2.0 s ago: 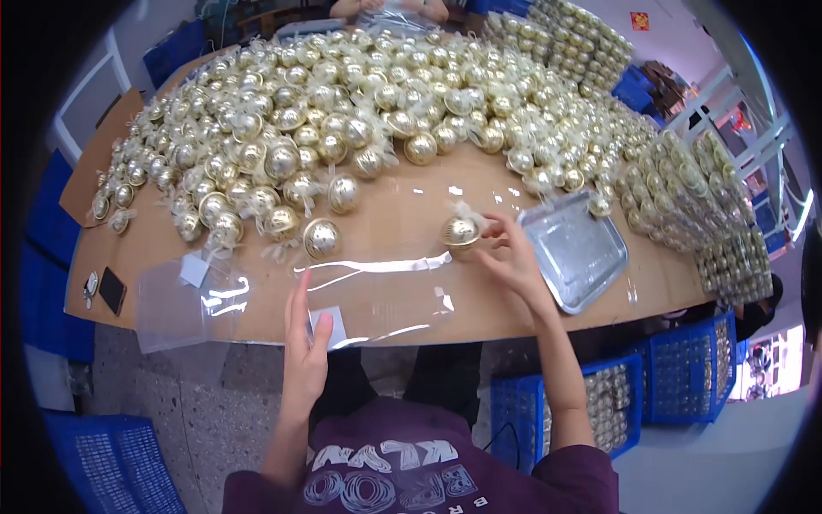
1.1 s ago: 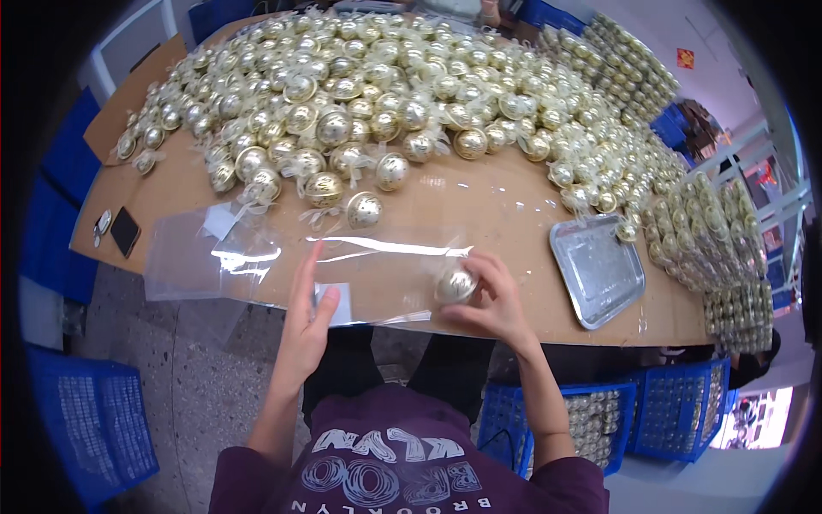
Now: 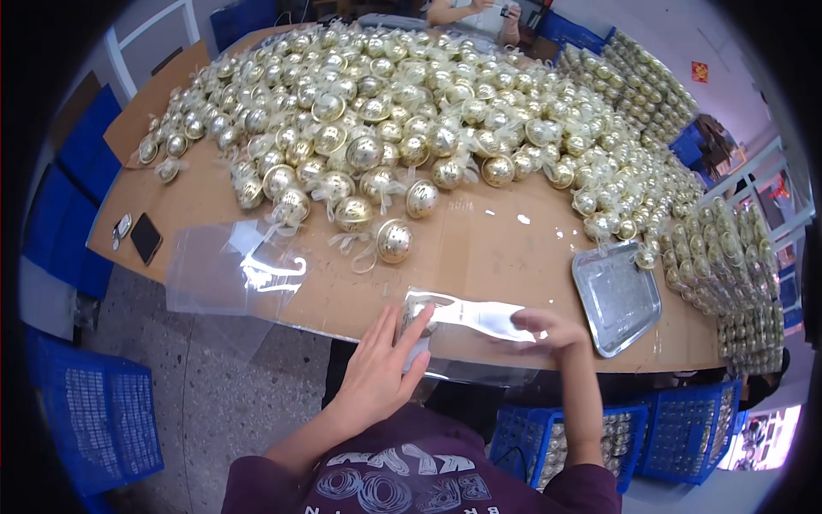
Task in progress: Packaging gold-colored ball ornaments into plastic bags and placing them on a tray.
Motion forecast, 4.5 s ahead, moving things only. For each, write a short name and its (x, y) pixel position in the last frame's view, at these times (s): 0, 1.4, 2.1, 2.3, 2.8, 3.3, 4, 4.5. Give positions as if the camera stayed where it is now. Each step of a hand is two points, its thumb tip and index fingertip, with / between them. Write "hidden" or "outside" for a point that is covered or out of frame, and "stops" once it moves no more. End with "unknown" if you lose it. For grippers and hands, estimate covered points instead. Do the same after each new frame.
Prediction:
gold ball ornament: (417, 317) (414, 315) (414, 293) (412, 294) (410, 296) (414, 296) (418, 290) (421, 292)
gold ball ornament: hidden (575, 279) (408, 337) (406, 338) (406, 341) (412, 342) (411, 334) (418, 331)
gold ball ornament: hidden hidden hidden hidden (572, 182) (541, 180) (570, 310) (582, 221)
left hand: (422, 358)/(426, 308) (419, 378)/(422, 310) (427, 366)/(425, 296) (426, 364)/(428, 296) (424, 368)/(423, 298) (428, 368)/(425, 300) (435, 356)/(426, 291) (446, 330)/(445, 287)
right hand: (510, 343)/(494, 317) (561, 297)/(583, 257) (429, 356)/(421, 320) (459, 344)/(446, 313) (561, 198)/(575, 178) (534, 202)/(541, 173) (542, 324)/(568, 293) (497, 205)/(518, 175)

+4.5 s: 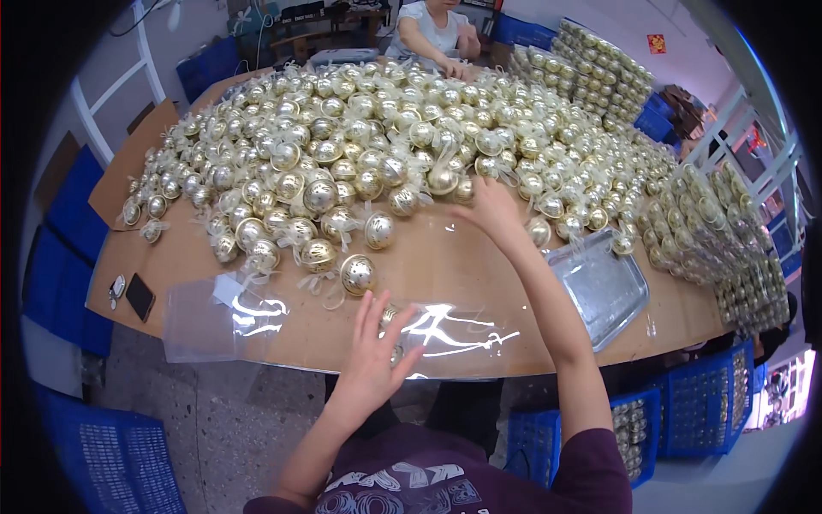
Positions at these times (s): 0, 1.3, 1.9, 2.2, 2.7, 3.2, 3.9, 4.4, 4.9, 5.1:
gold ball ornament: (460, 188) (479, 347) (413, 321) (413, 320) (419, 321) (421, 322) hidden hidden hidden hidden
gold ball ornament: (442, 180) (442, 180) (442, 180) (446, 188) (509, 336) (429, 358) stops
gold ball ornament: (537, 231) (537, 231) (537, 231) (537, 231) (537, 231) (537, 231) (538, 215) (515, 233) (525, 301) (508, 332)
left hand: (418, 351)/(409, 310) (411, 343)/(413, 307) (414, 355)/(431, 334) (417, 354)/(434, 333) (409, 346)/(424, 327) (415, 351)/(429, 326) (443, 358)/(430, 321) unknown
right hand: (461, 220)/(477, 186) (490, 360)/(490, 319) (470, 235)/(464, 214) (447, 205)/(447, 171) (501, 355)/(507, 317) (446, 370)/(432, 334) (536, 241)/(547, 206) (515, 256)/(512, 215) (515, 317)/(537, 282) (500, 351)/(519, 311)

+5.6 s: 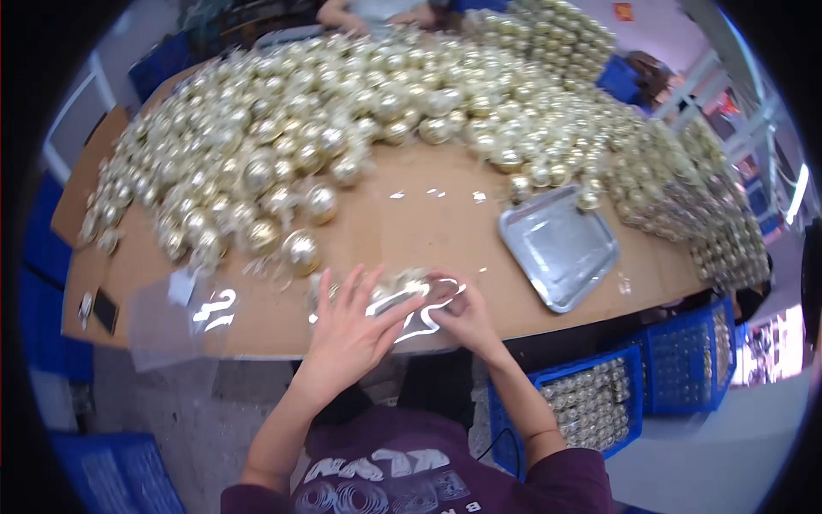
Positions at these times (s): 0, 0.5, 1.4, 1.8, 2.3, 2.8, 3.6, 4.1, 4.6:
clear plastic box: (383, 310) (382, 312) (378, 312) (411, 285) (414, 290) (416, 298) (417, 305) stops
gold ball ornament: (414, 288) (410, 292) (406, 292) (389, 267) (400, 271) (396, 279) (394, 289) (396, 287) (389, 292)
gold ball ornament: (587, 200) (581, 196) (414, 332) (438, 312) (450, 289) (442, 303) (430, 326) (429, 317) (422, 320)
left hand: (397, 326)/(417, 300) (388, 333)/(407, 308) (408, 336)/(420, 284) (455, 321)/(373, 241) (384, 260)/(366, 263) (384, 273)/(355, 230) (390, 273)/(354, 241) (392, 270)/(358, 238) (383, 270)/(346, 256)
right hand: (428, 310)/(431, 274) (566, 209)/(586, 189) (443, 342)/(430, 313) (452, 320)/(505, 255) (461, 277)/(472, 283) (465, 272)/(447, 248) (426, 297)/(418, 257) (443, 269)/(434, 257) (470, 328)/(491, 259)

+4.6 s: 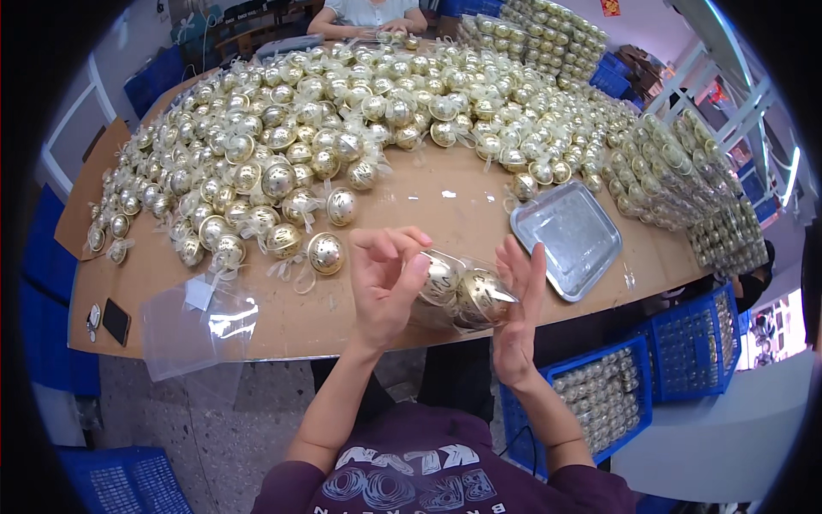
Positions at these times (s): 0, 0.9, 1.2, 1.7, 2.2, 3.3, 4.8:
clear plastic box: (462, 292) (457, 291) (457, 292) (458, 293) (463, 296) (514, 200) hidden
clear plastic box: (197, 326) (197, 326) (197, 326) (197, 326) (197, 326) (197, 326) (381, 366)
left hand: (422, 261)/(388, 248) (423, 263)/(385, 251) (424, 262)/(385, 250) (426, 264)/(389, 251) (443, 274)/(427, 221) (458, 216)/(439, 174) (330, 423)/(342, 414)
right hand: (506, 311)/(521, 249) (475, 290)/(481, 266) (470, 290)/(475, 268) (470, 284)/(475, 276) (479, 279)/(484, 265) (494, 268)/(566, 214) (433, 326)/(408, 304)

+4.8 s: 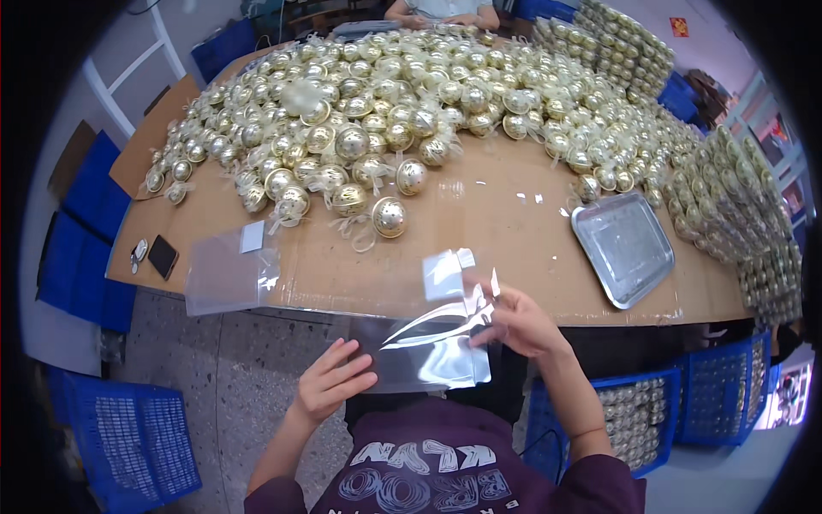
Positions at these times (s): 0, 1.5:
clear plastic box: (424, 337) (496, 205)
left hand: (359, 383)/(374, 375) (463, 235)/(435, 177)
right hand: (484, 303)/(463, 279) (563, 253)/(563, 175)

